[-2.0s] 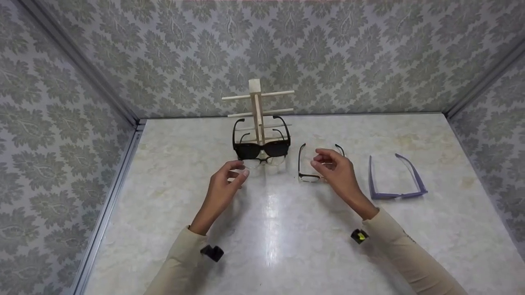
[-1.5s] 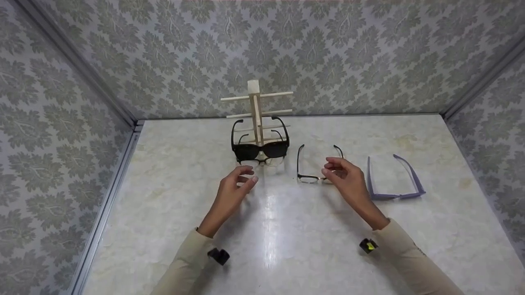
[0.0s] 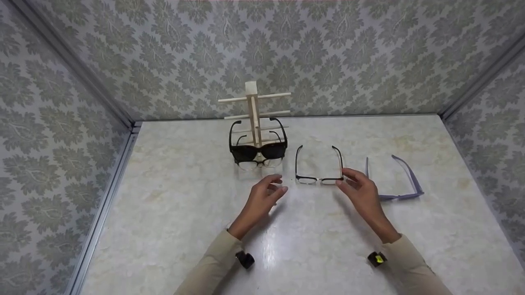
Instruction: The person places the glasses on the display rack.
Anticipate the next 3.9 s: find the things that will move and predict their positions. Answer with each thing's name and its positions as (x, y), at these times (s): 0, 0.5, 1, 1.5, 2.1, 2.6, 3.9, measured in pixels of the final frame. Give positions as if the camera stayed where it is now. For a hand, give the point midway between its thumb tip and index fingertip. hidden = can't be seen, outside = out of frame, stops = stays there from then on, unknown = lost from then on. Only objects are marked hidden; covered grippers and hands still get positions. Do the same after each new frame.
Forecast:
left hand: (280, 180) (285, 177) (287, 176) (289, 174) (290, 174) stops

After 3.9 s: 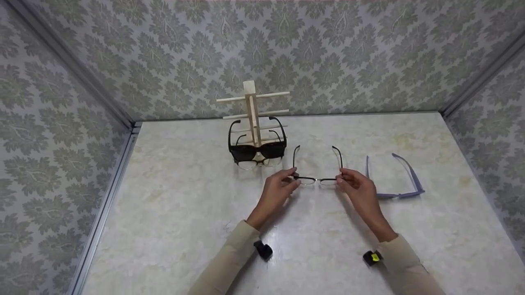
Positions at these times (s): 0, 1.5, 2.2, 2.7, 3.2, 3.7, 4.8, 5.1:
black half-rim eyeglasses: (317, 179) (318, 182) (319, 183) (320, 181) (319, 180) (318, 177) (313, 174) (308, 173)
left hand: (293, 173) (293, 172) (294, 172) (294, 170) (291, 169) (291, 166) (283, 164) (278, 163)

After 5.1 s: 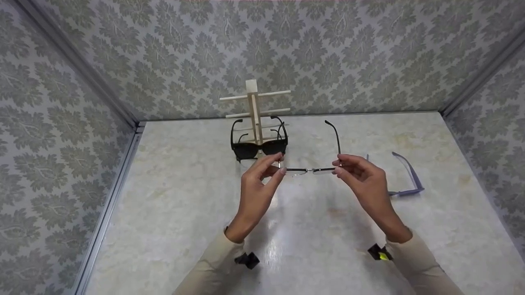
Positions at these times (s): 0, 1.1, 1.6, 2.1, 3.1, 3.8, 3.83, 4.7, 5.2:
black half-rim eyeglasses: (309, 170) (292, 167) (282, 166) (275, 164) (267, 155) (262, 147) (262, 147) (261, 139) (259, 133)
left hand: (280, 160) (260, 160) (251, 158) (244, 156) (235, 147) (231, 140) (231, 140) (229, 131) (227, 127)
right hand: (332, 162) (314, 158) (304, 156) (299, 154) (290, 146) (286, 138) (286, 138) (282, 128) (279, 123)

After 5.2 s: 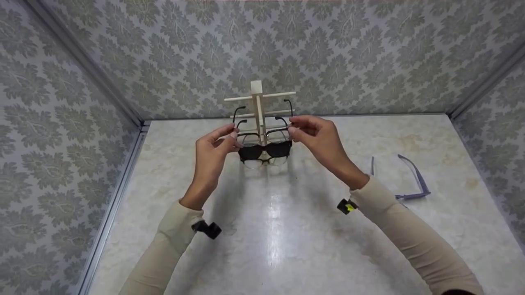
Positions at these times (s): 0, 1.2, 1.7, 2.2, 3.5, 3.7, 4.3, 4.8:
left hand: (232, 128) (232, 127) (232, 126) (232, 127) (240, 156) (247, 160) (266, 173) (278, 180)
right hand: (284, 125) (281, 127) (281, 128) (281, 129) (313, 141) (319, 144) (344, 154) (371, 162)

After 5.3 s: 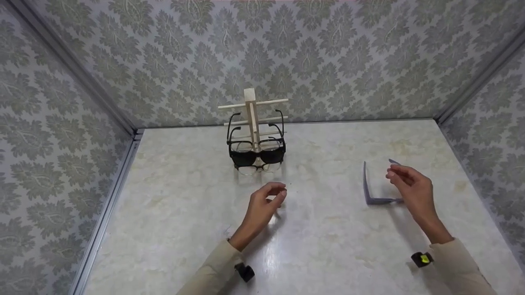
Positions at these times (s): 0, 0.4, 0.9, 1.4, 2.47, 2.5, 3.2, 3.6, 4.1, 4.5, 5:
purple-framed glasses: (393, 200) (393, 200) (393, 200) (393, 200) (393, 200) (393, 200) (393, 200) (392, 200) (390, 203) (381, 202) (368, 201)
left hand: (282, 187) (290, 185) (300, 185) (314, 187) (343, 192) (343, 192) (361, 194) (362, 192) (359, 194) (350, 191) (339, 188)
right hand: (383, 169) (399, 171) (415, 176) (417, 183) (414, 189) (414, 189) (411, 189) (410, 189) (409, 191) (399, 192) (384, 190)

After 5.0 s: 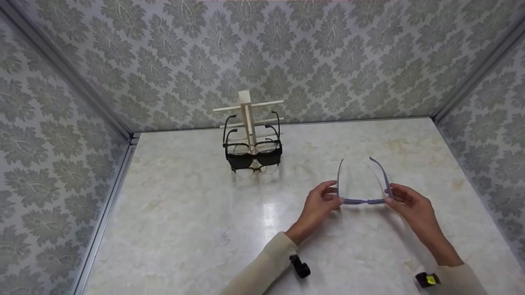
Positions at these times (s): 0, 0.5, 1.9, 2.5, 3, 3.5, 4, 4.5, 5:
purple-framed glasses: (365, 202) (356, 202) (332, 199) (330, 197) (330, 191) (326, 181) (322, 171) (317, 163) (310, 155)
left hand: (336, 188) (328, 190) (306, 186) (302, 184) (298, 177) (293, 168) (288, 159) (281, 149) (271, 143)
right hand: (381, 190) (371, 190) (350, 187) (348, 184) (349, 177) (348, 167) (347, 157) (343, 147) (334, 140)

